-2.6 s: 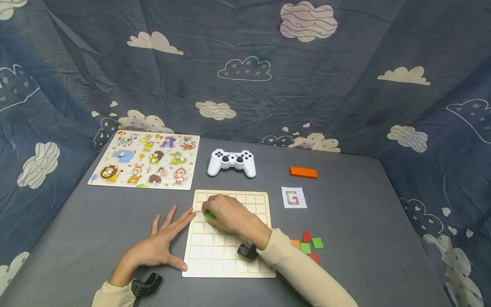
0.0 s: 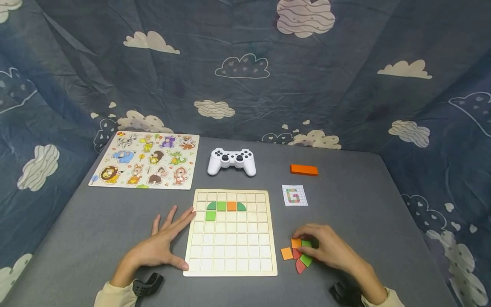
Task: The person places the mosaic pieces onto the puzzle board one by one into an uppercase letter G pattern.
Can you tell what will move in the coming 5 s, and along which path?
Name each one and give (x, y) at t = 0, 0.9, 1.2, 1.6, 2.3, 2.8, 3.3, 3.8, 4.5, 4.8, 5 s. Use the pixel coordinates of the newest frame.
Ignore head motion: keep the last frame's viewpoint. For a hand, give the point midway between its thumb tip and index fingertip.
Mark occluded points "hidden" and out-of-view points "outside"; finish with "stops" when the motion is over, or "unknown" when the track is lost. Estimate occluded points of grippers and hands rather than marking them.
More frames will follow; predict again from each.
orange square tile: (296, 243) (294, 236) (293, 236) (287, 233) (257, 229) (228, 228) (212, 229) (209, 228) stops
right hand: (300, 243) (300, 237) (299, 236) (294, 233) (264, 230) (237, 230) (221, 229) stops

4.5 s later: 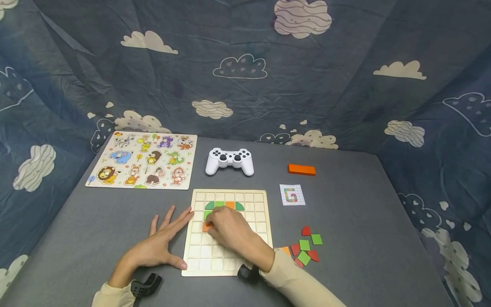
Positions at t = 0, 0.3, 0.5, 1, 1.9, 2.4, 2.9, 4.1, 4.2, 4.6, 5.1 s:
light green square tile: (316, 240) (316, 240) (316, 240) (316, 240) (316, 240) (316, 240) (316, 239) (307, 232) (303, 231) (288, 230) (268, 232)
right hand: (216, 225) (216, 226) (217, 226) (236, 227) (307, 238) (321, 238) (321, 239) (311, 235) (308, 234) (294, 233) (275, 234)

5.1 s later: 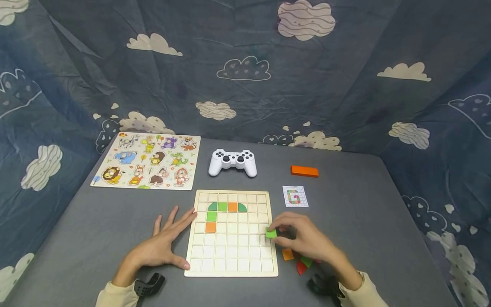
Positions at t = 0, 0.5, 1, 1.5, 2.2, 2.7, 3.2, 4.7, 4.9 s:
light green square tile: (271, 233) (249, 231) (225, 238) (213, 239) stops
right hand: (278, 236) (256, 234) (232, 239) (220, 239) (218, 241) (219, 240) (217, 239) (267, 233) (281, 237)

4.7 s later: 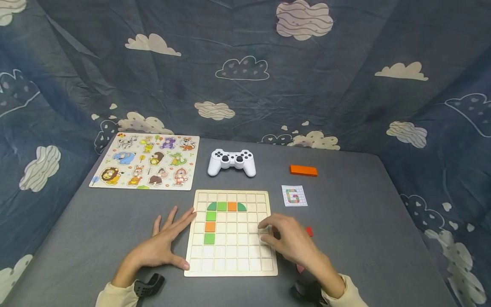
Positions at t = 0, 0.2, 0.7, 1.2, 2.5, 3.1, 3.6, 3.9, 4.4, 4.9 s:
red quarter-circle tile: (316, 256) (316, 256) (316, 256) (316, 256) (316, 255) (299, 247) (270, 245) (255, 244) (236, 243) (218, 246)
right hand: (267, 233) (281, 236) (299, 244) (314, 250) (321, 254) (304, 248) (276, 246) (262, 245) (243, 243) (224, 245)

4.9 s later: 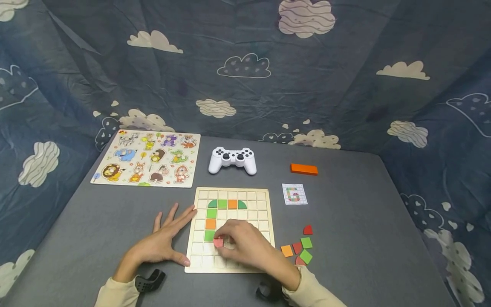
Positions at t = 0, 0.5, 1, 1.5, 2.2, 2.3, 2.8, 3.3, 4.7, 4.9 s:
red quarter-circle tile: (219, 243) (210, 248) stops
right hand: (225, 242) (217, 247) (215, 246) (216, 248) (231, 242) (237, 241) (271, 241) (289, 243) (303, 247) (308, 244)

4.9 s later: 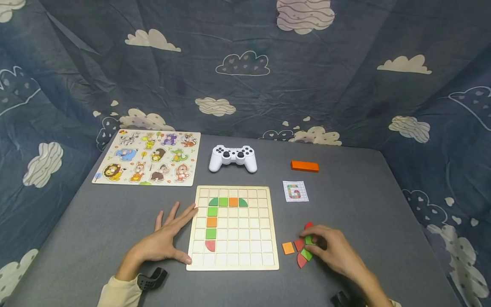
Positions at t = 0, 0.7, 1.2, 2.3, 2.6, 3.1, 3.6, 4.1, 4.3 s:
light green square tile: (308, 240) (310, 239) (310, 239) (300, 231) (282, 230) (256, 232) (237, 239) (225, 244) (223, 245)
right hand: (309, 242) (316, 238) (315, 239) (304, 232) (287, 231) (262, 232) (242, 239) (231, 243) (230, 244)

